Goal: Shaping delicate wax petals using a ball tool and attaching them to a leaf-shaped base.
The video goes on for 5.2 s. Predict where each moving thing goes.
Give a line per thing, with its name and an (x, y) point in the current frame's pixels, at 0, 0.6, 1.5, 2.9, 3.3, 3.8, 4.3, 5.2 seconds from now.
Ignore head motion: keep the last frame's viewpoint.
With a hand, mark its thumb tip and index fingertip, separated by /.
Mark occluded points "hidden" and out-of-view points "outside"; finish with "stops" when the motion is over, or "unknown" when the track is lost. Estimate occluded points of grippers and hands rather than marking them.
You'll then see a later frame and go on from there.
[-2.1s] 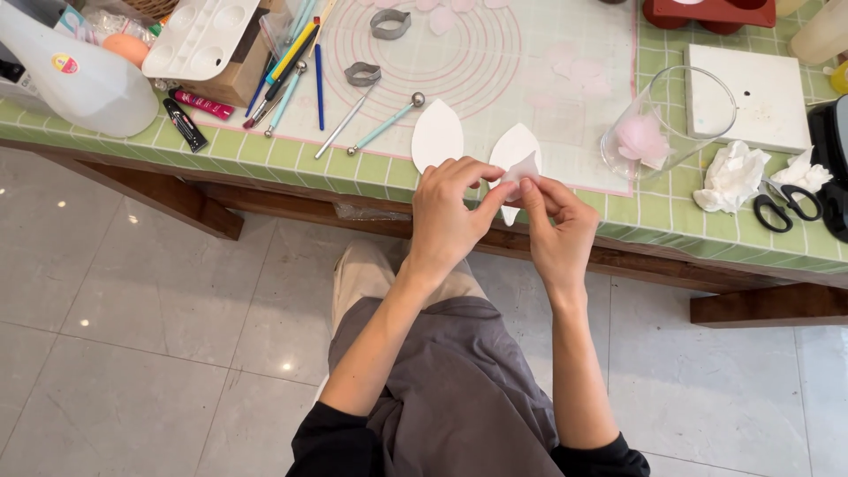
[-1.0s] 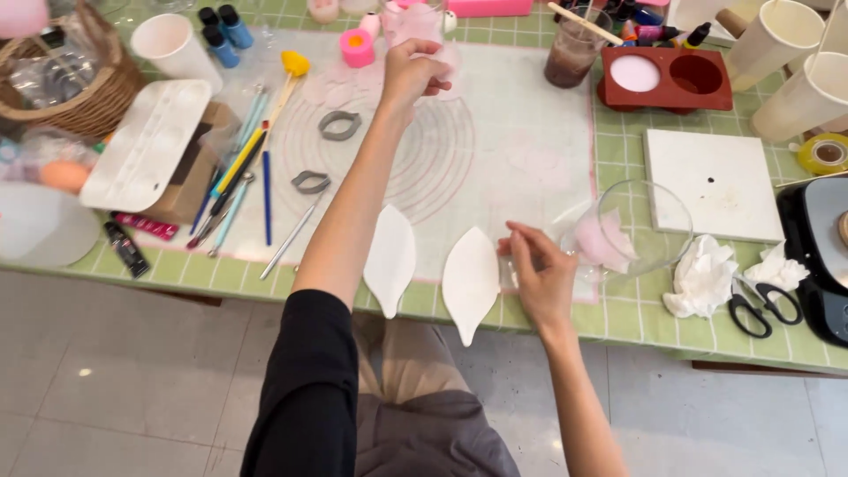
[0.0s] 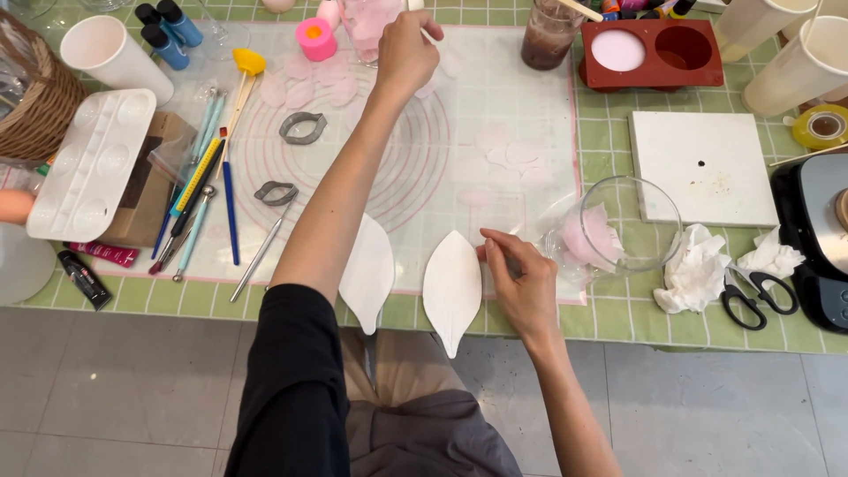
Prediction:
translucent pink wax petal: (431, 80) (443, 147) (486, 386) (488, 468) (470, 464) (466, 455) (468, 438) (468, 431)
left hand: (421, 51)/(432, 40) (455, 62)/(450, 62) (458, 429)/(448, 417) outside outside/(461, 473) outside outside/(464, 464) (446, 465)/(467, 452)
right hand: (492, 247)/(486, 232) (490, 248)/(485, 234) (478, 377)/(477, 358) (492, 443)/(488, 429) (485, 474)/(480, 454) (494, 451)/(485, 432) (498, 432)/(489, 418) (497, 426)/(486, 415)

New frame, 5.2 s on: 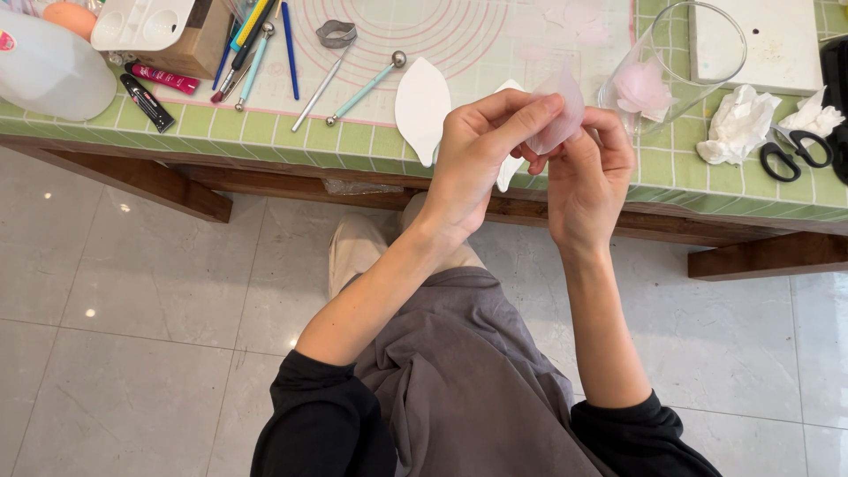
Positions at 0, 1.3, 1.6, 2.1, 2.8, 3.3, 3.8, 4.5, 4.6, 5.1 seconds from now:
translucent pink wax petal: (556, 111) outside outside outside hidden hidden hidden hidden hidden hidden
left hand: (546, 106)/(558, 117) outside outside outside outside outside outside outside outside outside
right hand: (575, 127)/(566, 119) outside outside outside outside outside (595, 20)/(566, 41) (584, 11)/(553, 33) stops

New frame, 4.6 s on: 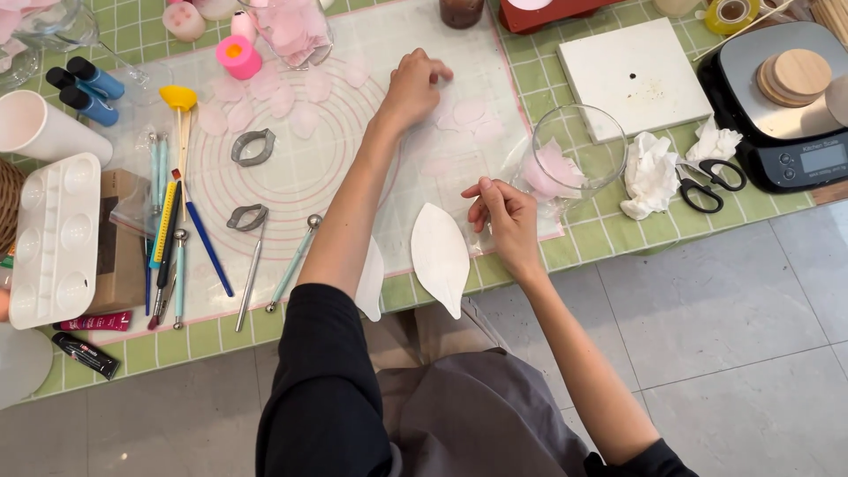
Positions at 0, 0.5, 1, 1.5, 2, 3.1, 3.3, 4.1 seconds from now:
small pale pink wax petal: (439, 105) (430, 104) (434, 288) (436, 297) (440, 305) (439, 300) (439, 300) hidden
white leaf-shaped veiner mold, smooth-backed half: (372, 276) (372, 276) (372, 276) (372, 276) (372, 276) (354, 254) (371, 251) (446, 243)
left hand: (424, 88)/(447, 77) (431, 83)/(430, 79) (435, 268)/(432, 246) (436, 278)/(435, 247) (439, 277)/(438, 253) (335, 285)/(322, 283) (347, 282)/(327, 269) (424, 275)/(413, 260)
right hand: (486, 182)/(465, 199) (484, 181)/(465, 199) (476, 207)/(460, 223) (481, 251)/(461, 251) (456, 334)/(450, 324) (457, 339)/(453, 317) (477, 301)/(468, 282) (460, 256)/(463, 242)

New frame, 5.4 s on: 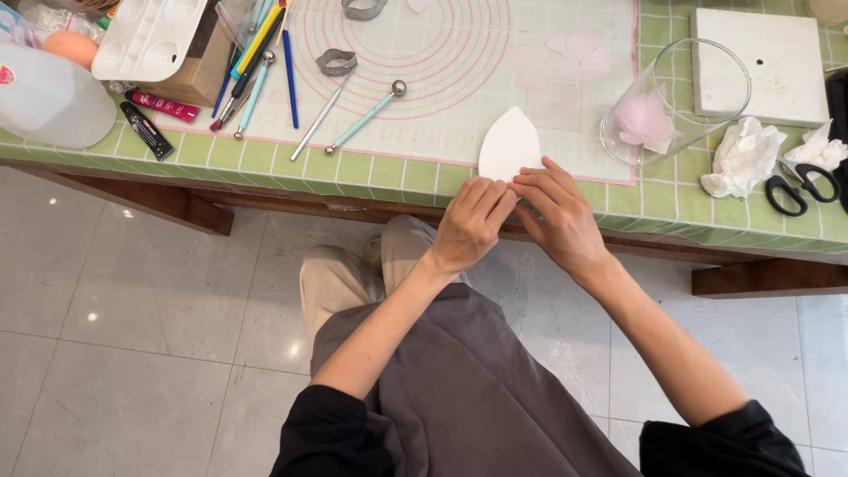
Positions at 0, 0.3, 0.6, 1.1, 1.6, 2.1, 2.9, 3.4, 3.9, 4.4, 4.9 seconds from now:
white leaf-shaped veiner mold, veined half: hidden (512, 193) (513, 191) (516, 191) (519, 177) (508, 173) (506, 168) (509, 175) (504, 171) (510, 171) (512, 170)
left hand: (505, 201)/(509, 191) (505, 194)/(509, 183) (492, 187)/(506, 180) (501, 183)/(502, 182) (503, 169)/(505, 167) (506, 181)/(505, 160) (506, 174)/(505, 149) (506, 173)/(513, 150) (503, 178)/(508, 141) (498, 161)/(508, 156) (502, 161)/(504, 160)
right hand: (519, 209)/(514, 188) (525, 194)/(517, 180) (525, 196)/(523, 179) (532, 190)/(525, 178) (530, 185)/(530, 170) (533, 180)/(518, 162) (535, 176)/(523, 155) (542, 174)/(526, 149) (534, 173)/(525, 150) (536, 178)/(522, 155) (524, 180)/(517, 153)

